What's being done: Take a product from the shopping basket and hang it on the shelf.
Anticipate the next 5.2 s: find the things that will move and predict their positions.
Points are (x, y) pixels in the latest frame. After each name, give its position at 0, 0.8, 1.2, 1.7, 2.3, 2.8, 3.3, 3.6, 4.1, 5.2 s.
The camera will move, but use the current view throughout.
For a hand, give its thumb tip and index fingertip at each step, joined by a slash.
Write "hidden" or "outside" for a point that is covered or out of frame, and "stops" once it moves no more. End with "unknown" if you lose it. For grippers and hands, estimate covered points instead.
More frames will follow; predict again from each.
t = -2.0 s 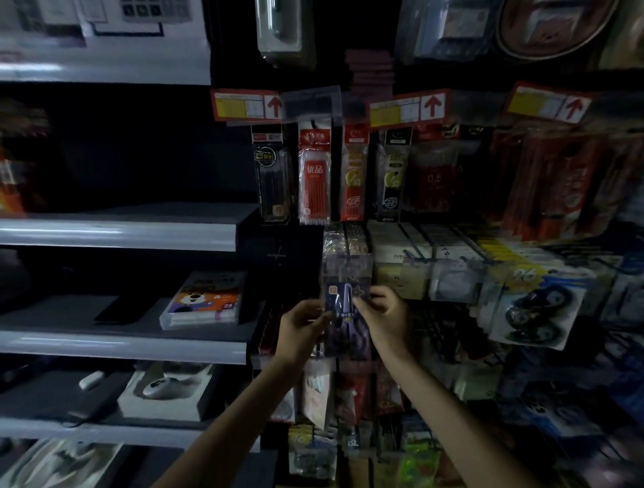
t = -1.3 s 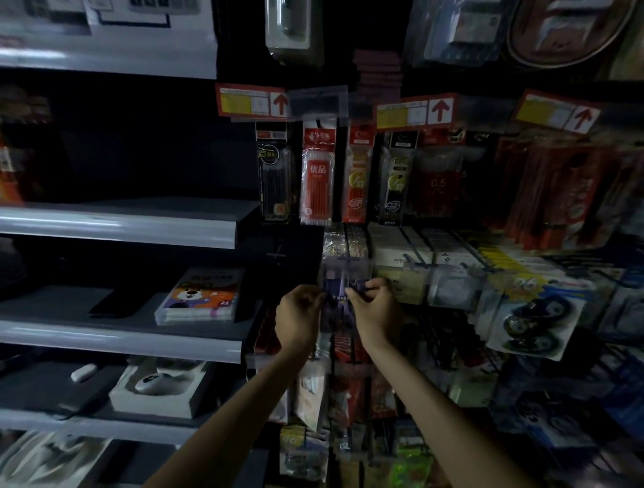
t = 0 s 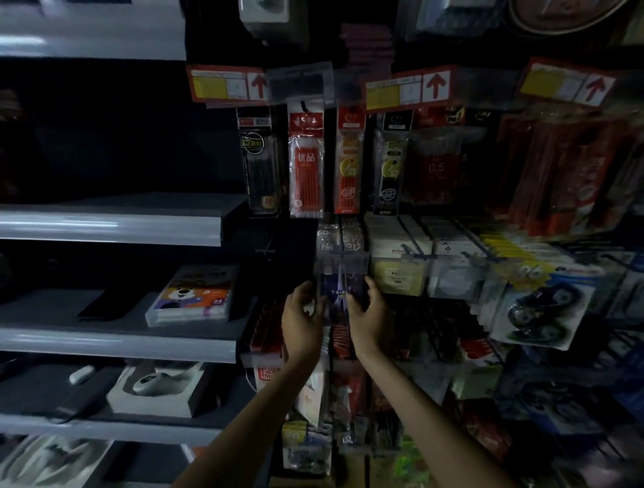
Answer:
left hand: (324, 297)/(313, 282) (323, 301)/(318, 292) (330, 306)/(317, 294) (268, 402)/(260, 378) outside outside unknown
right hand: (349, 292)/(368, 276) (348, 306)/(367, 292) (351, 311)/(366, 299) (303, 392)/(312, 364) outside outside outside unknown

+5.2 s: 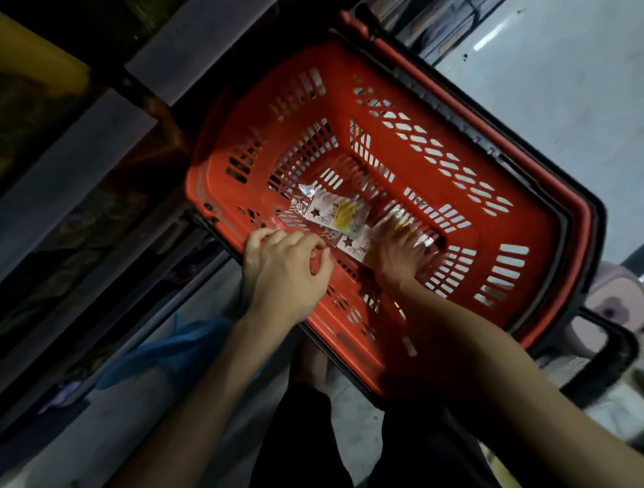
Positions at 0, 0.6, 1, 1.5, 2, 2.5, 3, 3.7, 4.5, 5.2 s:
teal scissors pack: (334, 209) (334, 209) (334, 209) (325, 211) (350, 230) (414, 240) (561, 330) outside outside outside
teal scissors pack: (370, 239) (340, 232) (331, 219) (312, 200) (313, 201) (346, 198) (580, 428) outside hidden hidden
left hand: (323, 246)/(317, 251) (330, 257)/(309, 195) (314, 239)/(309, 224) (307, 231)/(299, 216) (311, 230)/(301, 217) (340, 218)/(326, 219) outside/(480, 360) outside outside unknown
right hand: (391, 246)/(399, 216) (357, 230)/(351, 228) (404, 216)/(400, 159) (326, 227)/(337, 198) (340, 233)/(347, 230) (424, 243)/(416, 242) outside/(641, 348) outside unknown

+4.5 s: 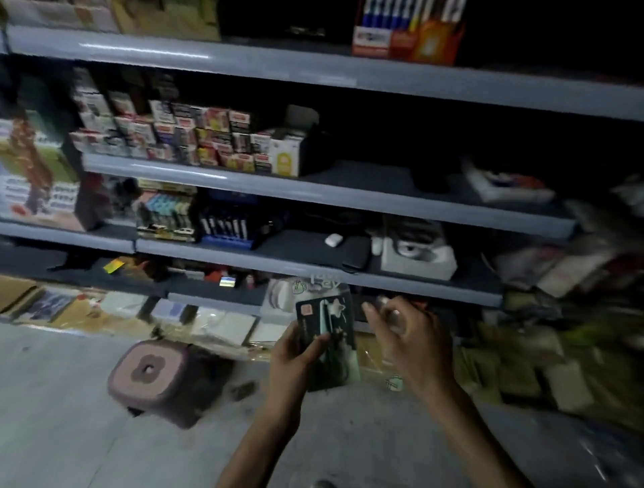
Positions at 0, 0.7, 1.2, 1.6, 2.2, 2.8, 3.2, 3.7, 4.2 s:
teal scissors pack: (326, 332) (607, 367) outside outside outside outside outside outside outside
teal scissors pack: (304, 327) outside outside outside outside outside outside outside outside
left hand: (325, 338)/(325, 324) (595, 325)/(590, 320) outside outside outside outside outside outside outside
right hand: (370, 306)/(386, 325) outside outside outside outside outside outside outside outside

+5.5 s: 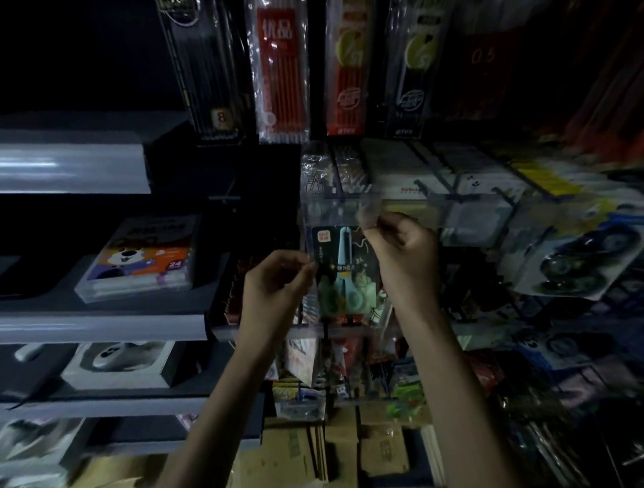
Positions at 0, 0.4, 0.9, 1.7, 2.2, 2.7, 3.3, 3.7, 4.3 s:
teal scissors pack: (344, 262) (339, 256) (335, 246) (333, 235) (333, 236) (333, 231) (333, 240) stops
teal scissors pack: (382, 314) hidden hidden hidden hidden hidden (363, 313) (358, 322) (350, 338)
left hand: (312, 268)/(312, 268) (312, 265)/(311, 262) (310, 245)/(306, 251) (311, 231)/(307, 237) (316, 243)/(295, 231) (318, 243)/(307, 237) (320, 255)/(304, 239) unknown
right hand: (364, 217)/(368, 217) (357, 256)/(371, 249) (346, 239)/(360, 243) (345, 230)/(365, 246) (341, 236)/(366, 234) (333, 235)/(361, 235) (364, 236)/(371, 241) unknown

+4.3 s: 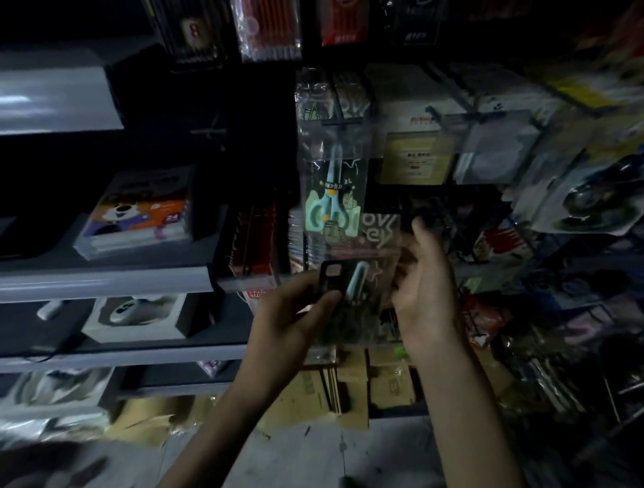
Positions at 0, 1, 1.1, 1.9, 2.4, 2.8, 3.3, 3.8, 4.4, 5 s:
teal scissors pack: (357, 282) (385, 261) (381, 262) (347, 204) (341, 201) (340, 201) (339, 202) (335, 179) (337, 182) (336, 185)
clear plastic price tag holder: (339, 139) (339, 139) (347, 126) (347, 102) (342, 124) (342, 145) stops
left hand: (336, 295)/(345, 279) (314, 150)/(329, 162) (303, 128)/(329, 143) (299, 126)/(317, 118) (289, 144)/(316, 141) (313, 200)/(311, 190) (312, 211)/(310, 209) (310, 181)/(305, 184) (325, 209)/(305, 181) (325, 211)/(305, 187)
right hand: (410, 220)/(380, 226) (394, 215)/(394, 217) (388, 212)/(389, 214) (364, 146)/(358, 161) (362, 150)/(360, 153) (362, 151)/(362, 156) (365, 198)/(378, 186) (354, 173)/(370, 164) (349, 194)/(368, 183) (349, 202)/(377, 183)

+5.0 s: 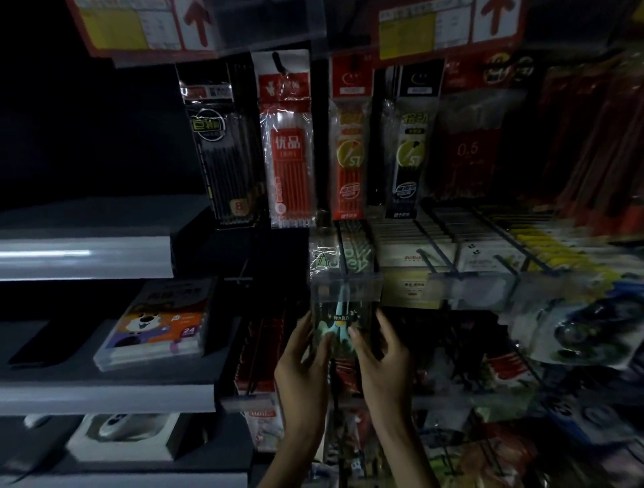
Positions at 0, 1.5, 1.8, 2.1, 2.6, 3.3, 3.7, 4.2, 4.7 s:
left hand: (331, 335)/(313, 310) outside unknown
right hand: (352, 327)/(378, 307) outside unknown

